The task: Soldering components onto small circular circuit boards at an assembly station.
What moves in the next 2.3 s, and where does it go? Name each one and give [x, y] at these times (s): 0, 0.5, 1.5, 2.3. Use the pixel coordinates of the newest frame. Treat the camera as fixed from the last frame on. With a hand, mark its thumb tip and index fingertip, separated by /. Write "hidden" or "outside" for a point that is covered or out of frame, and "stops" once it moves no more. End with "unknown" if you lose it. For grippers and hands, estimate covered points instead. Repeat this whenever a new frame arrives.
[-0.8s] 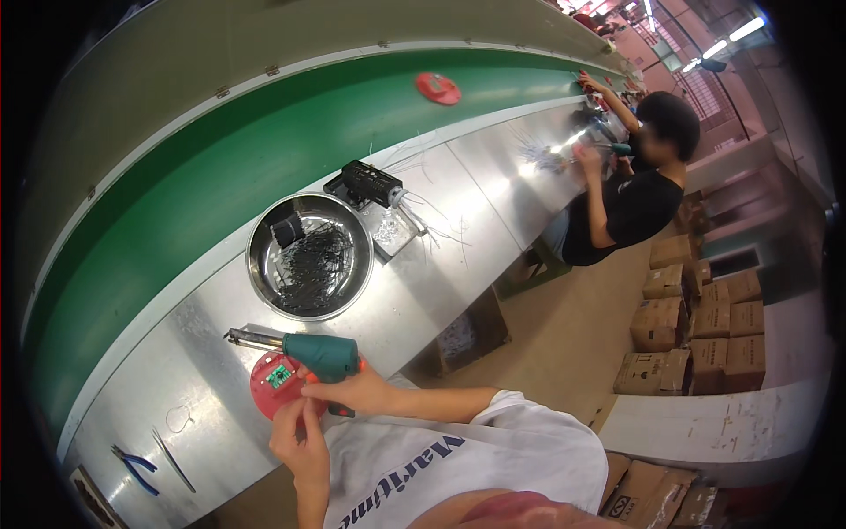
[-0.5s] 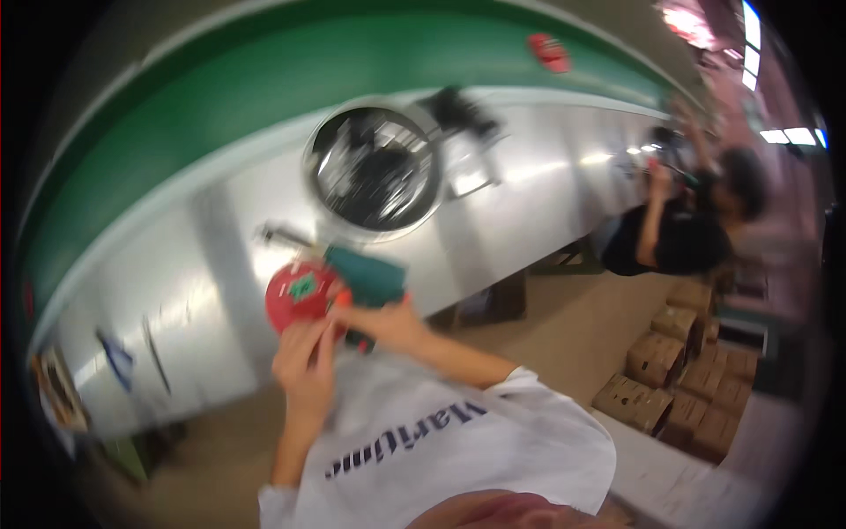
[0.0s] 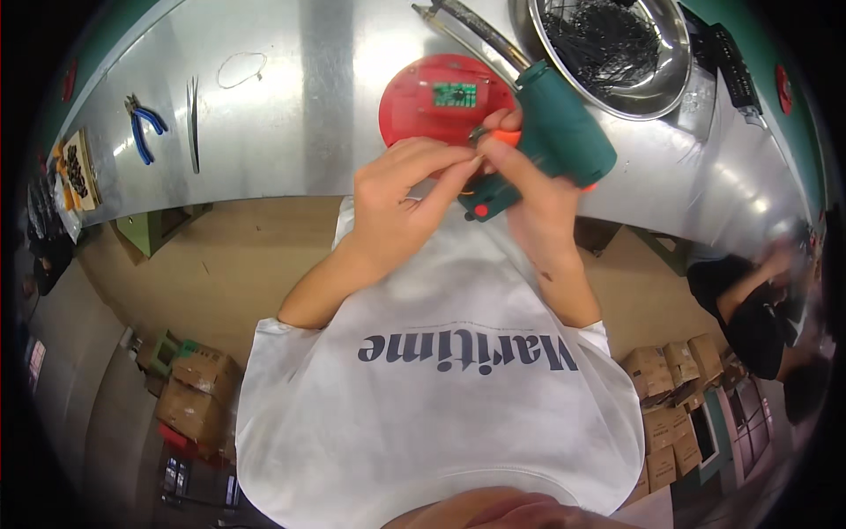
teal soldering gun: [555, 119] [566, 124] [617, 208] [615, 216]
left hand: [464, 166]/[467, 154] [460, 164]/[468, 150] [458, 120]/[456, 116] [457, 119]/[452, 117]
right hand: [492, 151]/[506, 120] [493, 147]/[511, 116] [582, 216]/[580, 199] [568, 229]/[576, 212]

